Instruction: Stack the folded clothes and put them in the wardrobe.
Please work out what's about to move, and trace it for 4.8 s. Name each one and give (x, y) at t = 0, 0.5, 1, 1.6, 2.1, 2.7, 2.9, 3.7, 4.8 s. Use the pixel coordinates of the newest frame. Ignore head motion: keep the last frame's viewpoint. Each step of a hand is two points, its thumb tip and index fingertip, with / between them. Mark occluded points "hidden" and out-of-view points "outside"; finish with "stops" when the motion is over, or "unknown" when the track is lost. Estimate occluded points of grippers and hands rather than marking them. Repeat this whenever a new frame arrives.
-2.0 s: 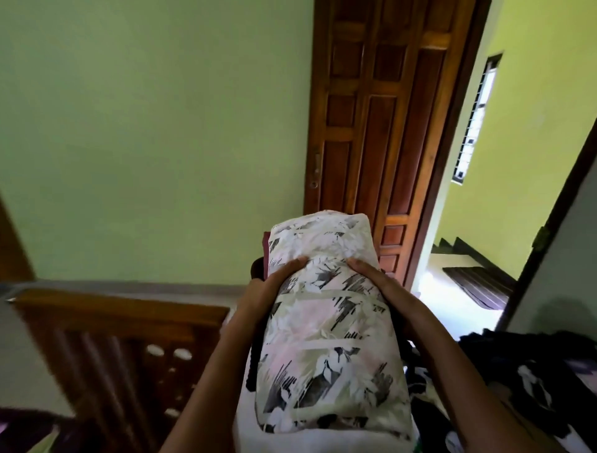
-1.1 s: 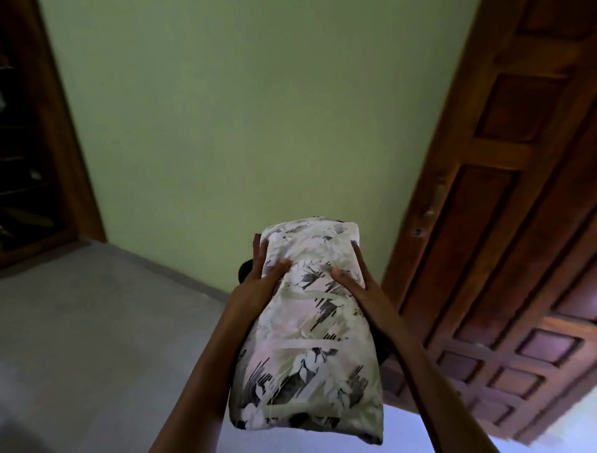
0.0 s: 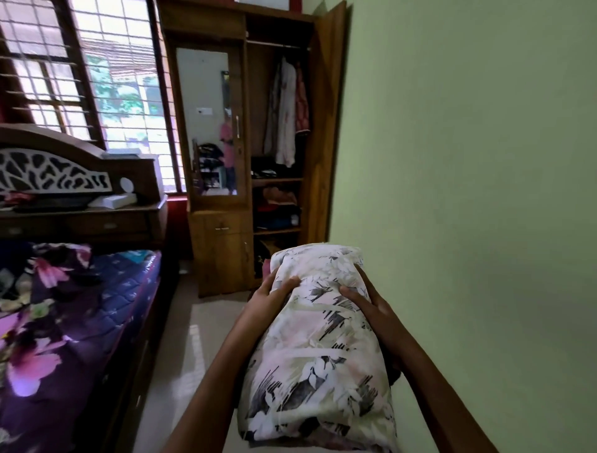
folded clothes stack with white floral top: (317, 341) (301, 210) (304, 178) (297, 156) (279, 148) (263, 140) (261, 142) (263, 142) (277, 142)
left hand: (300, 269)/(286, 255) (286, 195)/(275, 197) (292, 167)/(281, 171) (286, 158)/(275, 157) (274, 145)/(264, 144) (260, 133)/(256, 132) (259, 150)/(256, 149) (262, 155)/(258, 151) (258, 194)/(248, 196)
right hand: (340, 277)/(349, 249) (306, 196)/(310, 188) (307, 169)/(308, 164) (295, 155)/(292, 152) (278, 145)/(279, 142) (263, 139)/(264, 138) (261, 150)/(261, 146) (265, 155)/(262, 152) (256, 192)/(254, 194)

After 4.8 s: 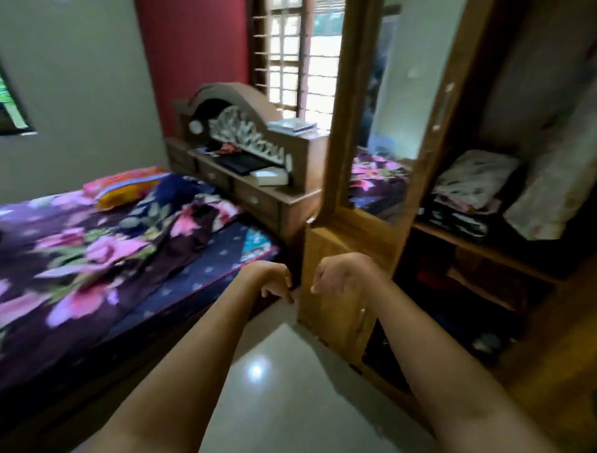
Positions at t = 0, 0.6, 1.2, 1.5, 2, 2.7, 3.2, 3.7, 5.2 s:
left hand: (288, 307)/(282, 290) outside unknown
right hand: (303, 293)/(312, 289) outside unknown

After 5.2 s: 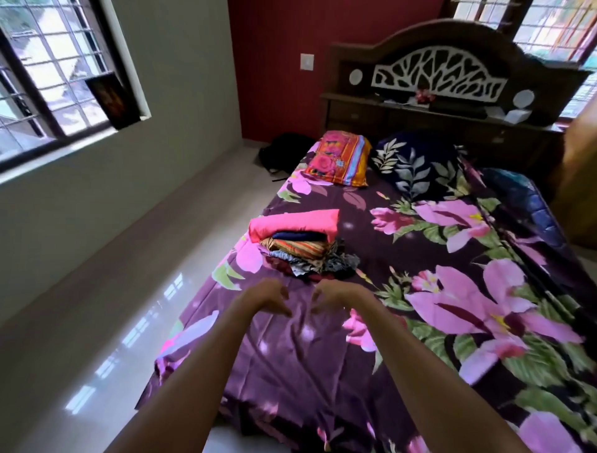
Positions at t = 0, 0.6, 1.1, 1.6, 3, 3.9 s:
left hand: (294, 307)/(287, 292) (297, 235)/(292, 235) (295, 211)/(294, 219) (297, 233)/(290, 249) (295, 233)/(292, 255) (292, 226)/(265, 232)
right hand: (310, 309)/(318, 307) (304, 236)/(313, 237) (297, 210)/(298, 208) (301, 234)/(304, 220) (298, 224)/(307, 232) (320, 230)/(325, 226)

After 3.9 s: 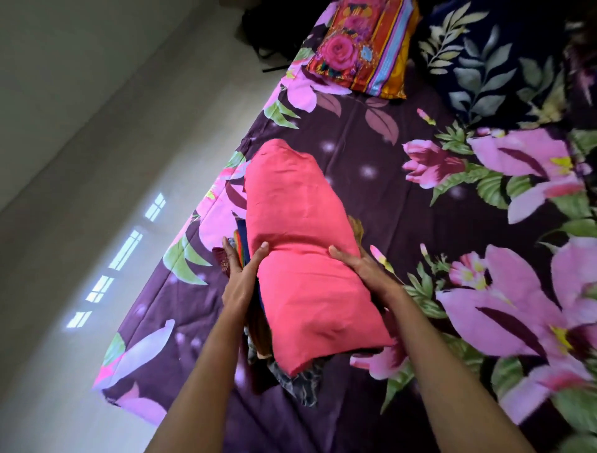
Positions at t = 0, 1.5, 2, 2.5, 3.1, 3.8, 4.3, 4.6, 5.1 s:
folded clothes stack with pink top: (300, 266) hidden hidden hidden hidden hidden hidden hidden outside

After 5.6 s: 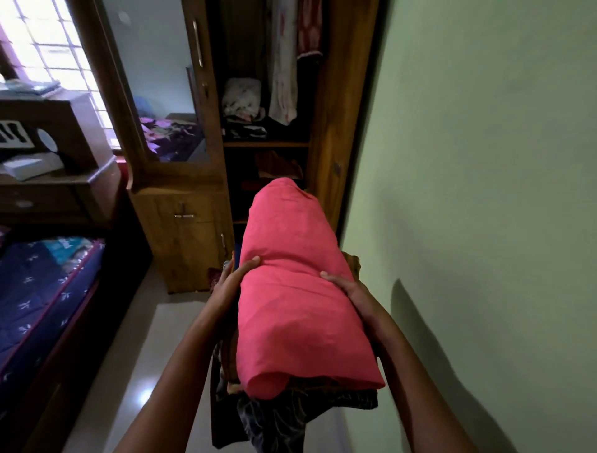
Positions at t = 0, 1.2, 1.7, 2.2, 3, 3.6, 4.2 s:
folded clothes stack with pink top: (294, 294) (265, 93) (255, 58) (245, 73) (245, 86) (246, 78) (245, 73)
left hand: (261, 252)/(242, 254) (245, 51)/(233, 44) (244, 18)/(236, 10) (249, 57)/(244, 43) (244, 69)/(235, 84) (248, 64)/(236, 52) (248, 68)/(241, 56)

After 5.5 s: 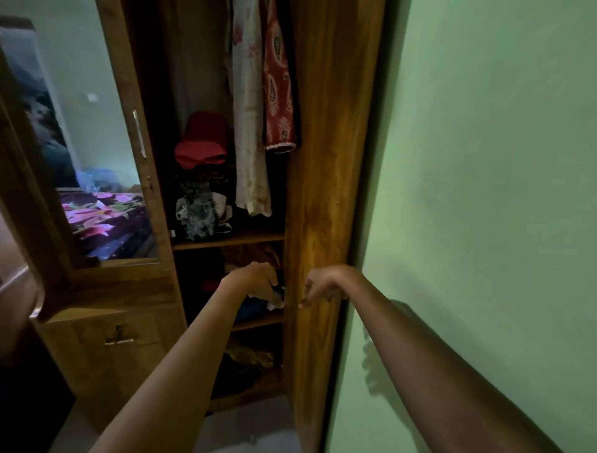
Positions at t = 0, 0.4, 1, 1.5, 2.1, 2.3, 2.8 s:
wooden wardrobe door: (325, 196) (325, 196) (326, 199) (278, 204) (234, 191) (227, 183) (231, 174)
left hand: (285, 304)/(278, 283) (329, 276)/(322, 258) (337, 244)/(330, 218) (283, 233)/(262, 199) (186, 217)/(168, 188) (165, 208)/(142, 187) (166, 199)/(145, 185)
right hand: (301, 304)/(308, 294) (336, 292)/(339, 277) (330, 273)/(342, 242) (276, 293)/(274, 255) (200, 221)/(204, 219) (183, 212)/(194, 207) (172, 199)/(182, 194)

